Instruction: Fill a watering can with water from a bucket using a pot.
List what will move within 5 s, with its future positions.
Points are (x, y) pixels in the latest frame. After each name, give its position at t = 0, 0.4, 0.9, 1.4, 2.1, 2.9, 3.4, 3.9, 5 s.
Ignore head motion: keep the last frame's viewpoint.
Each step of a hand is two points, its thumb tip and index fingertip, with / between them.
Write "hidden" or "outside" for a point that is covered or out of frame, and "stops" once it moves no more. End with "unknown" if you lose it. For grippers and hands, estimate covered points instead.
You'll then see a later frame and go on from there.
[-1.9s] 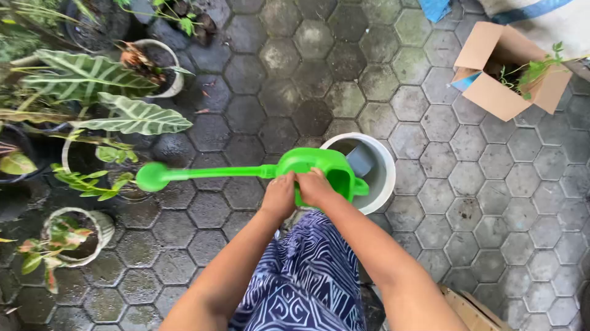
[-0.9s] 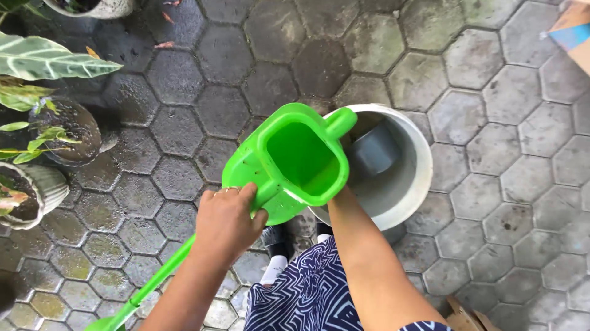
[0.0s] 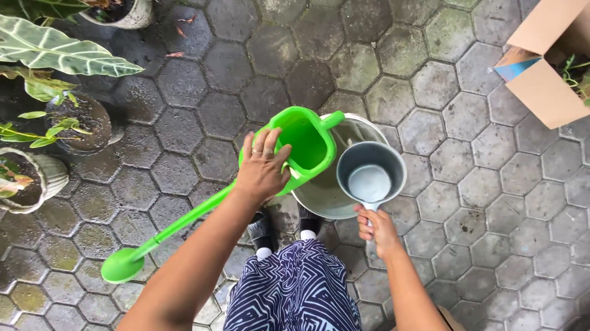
green watering can: (284, 152) (293, 158) (290, 154) (289, 157) (291, 156) (294, 157) (291, 157) (290, 160) (291, 170)
grey plastic pot with handle: (371, 173) (404, 167) (391, 156) (390, 149) (389, 142) (377, 128) (371, 120) (359, 111) (362, 111)
left hand: (286, 171)/(288, 149) (334, 200)/(306, 169) (339, 192)/(323, 179) (349, 178)/(338, 168) (344, 175)/(335, 173) (357, 181)/(336, 184) (356, 176)/(339, 181) (355, 176)/(337, 178) (334, 178)/(307, 131)
right hand: (359, 212)/(354, 209) (392, 228)/(386, 218) (391, 216)/(393, 222) (391, 208)/(395, 214) (394, 203)/(399, 212) (395, 190)/(407, 193) (391, 185)/(403, 185) (390, 169)/(393, 162) (381, 176)/(388, 168)

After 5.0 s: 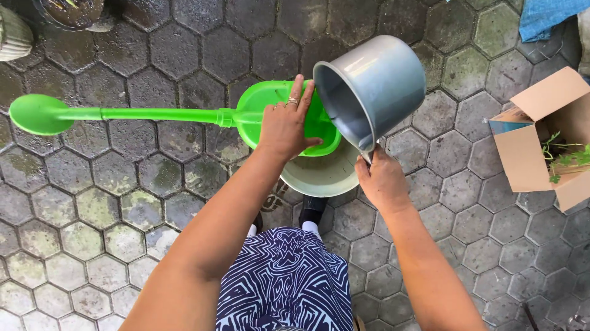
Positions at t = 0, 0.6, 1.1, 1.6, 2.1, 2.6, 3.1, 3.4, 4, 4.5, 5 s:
green watering can: (279, 117) (275, 121) (268, 120) (262, 116) (268, 122) (272, 127) (276, 129) (275, 132) (269, 131) (258, 129) (260, 128)
grey plastic pot with handle: (369, 90) (358, 95) (394, 106) (355, 123) (345, 129) (346, 140) (384, 145) (377, 121) (356, 105) (349, 103) (343, 84)
left hand: (317, 144)/(312, 81) (300, 124)/(302, 80) (286, 118)/(280, 75) (273, 115)/(262, 74) (283, 124)/(280, 82) (291, 127)/(290, 86) (295, 130)/(296, 90) (294, 134)/(300, 91) (281, 133)/(288, 88) (270, 132)/(269, 85) (275, 130)/(269, 85)
right hand: (362, 158)/(371, 155) (349, 159)/(357, 154) (350, 150)/(350, 149) (320, 152)/(321, 146) (313, 161)/(320, 160) (330, 172)/(334, 177) (363, 197)/(362, 198) (358, 178)/(359, 193) (349, 168)/(359, 170) (341, 168)/(350, 169) (312, 141)/(327, 149)

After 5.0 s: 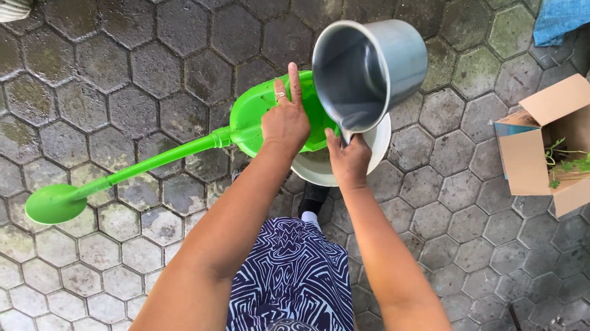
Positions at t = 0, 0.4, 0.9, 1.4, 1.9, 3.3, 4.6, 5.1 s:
green watering can: (277, 112) (276, 115) (284, 109) (303, 88) (308, 90) stops
grey plastic pot with handle: (367, 73) (370, 66) (375, 56) (410, 58) (411, 64) (392, 66) (335, 146) (321, 146)
left hand: (292, 115)/(291, 67) (288, 131)/(273, 88) (290, 129)/(283, 123) (311, 101)/(305, 99) (304, 99)/(306, 76) (324, 118)/(331, 76) (324, 121)/(334, 80) (323, 124)/(333, 84)
right hand: (329, 130)/(343, 139) (334, 125)/(342, 135) (346, 115)/(354, 121) (370, 116)/(380, 120) (370, 122)/(381, 121) (361, 124)/(370, 122) (316, 178)/(318, 176) (309, 171)/(310, 175)

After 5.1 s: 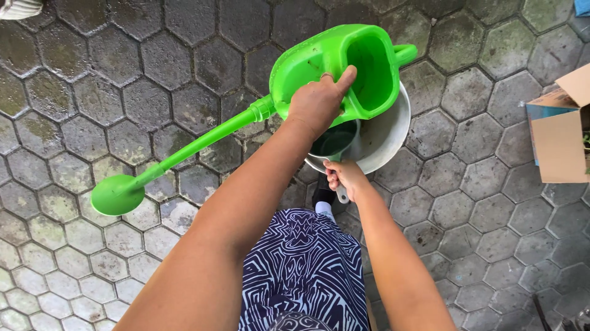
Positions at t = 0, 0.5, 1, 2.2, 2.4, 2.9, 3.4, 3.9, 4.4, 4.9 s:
grey plastic pot with handle: (336, 138) (384, 149) (475, 80) (474, 10) (475, 15) (446, 24) (435, 23) (420, 36) (461, 56) (389, 128)
right hand: (324, 164)/(325, 168) (365, 196)/(362, 189) (399, 137)/(400, 149) (395, 30)/(385, 32) (396, 34)/(388, 33) (379, 60)/(379, 54) (398, 80)/(402, 82) (395, 92)/(403, 91) (400, 108)/(399, 111) (357, 157)/(362, 161)

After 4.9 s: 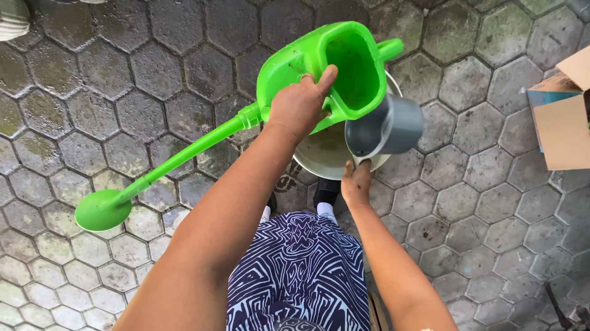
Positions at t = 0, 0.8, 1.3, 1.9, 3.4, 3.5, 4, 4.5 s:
grey plastic pot with handle: (384, 126) (355, 129) (371, 146) (440, 106) (430, 65) (430, 65) (431, 59) (429, 58)
right hand: (354, 158)/(359, 161) (333, 150)/(337, 152) (359, 185)/(361, 189) (406, 171)/(408, 172) (399, 145)/(399, 145) (398, 145)/(398, 146) (400, 138)/(403, 144) (400, 141)/(404, 144)

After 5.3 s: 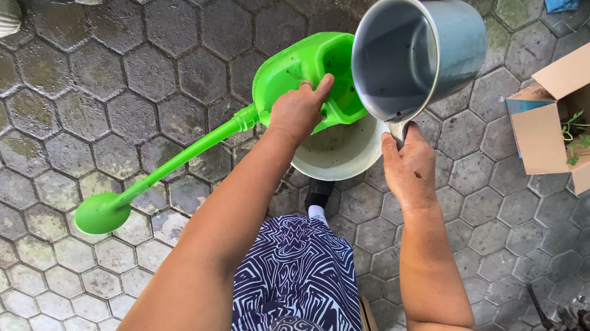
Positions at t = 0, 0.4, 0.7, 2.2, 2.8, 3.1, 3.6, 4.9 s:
grey plastic pot with handle: (417, 58) (415, 57) (413, 57) (428, 94) (385, 145) (348, 140) (348, 135) (325, 140)
right hand: (390, 136)/(396, 137) (386, 136)/(394, 135) (386, 136)/(395, 131) (385, 156)/(390, 162) (354, 186)/(355, 187) (340, 176)/(345, 172) (324, 159)/(332, 156) (317, 166)/(320, 170)

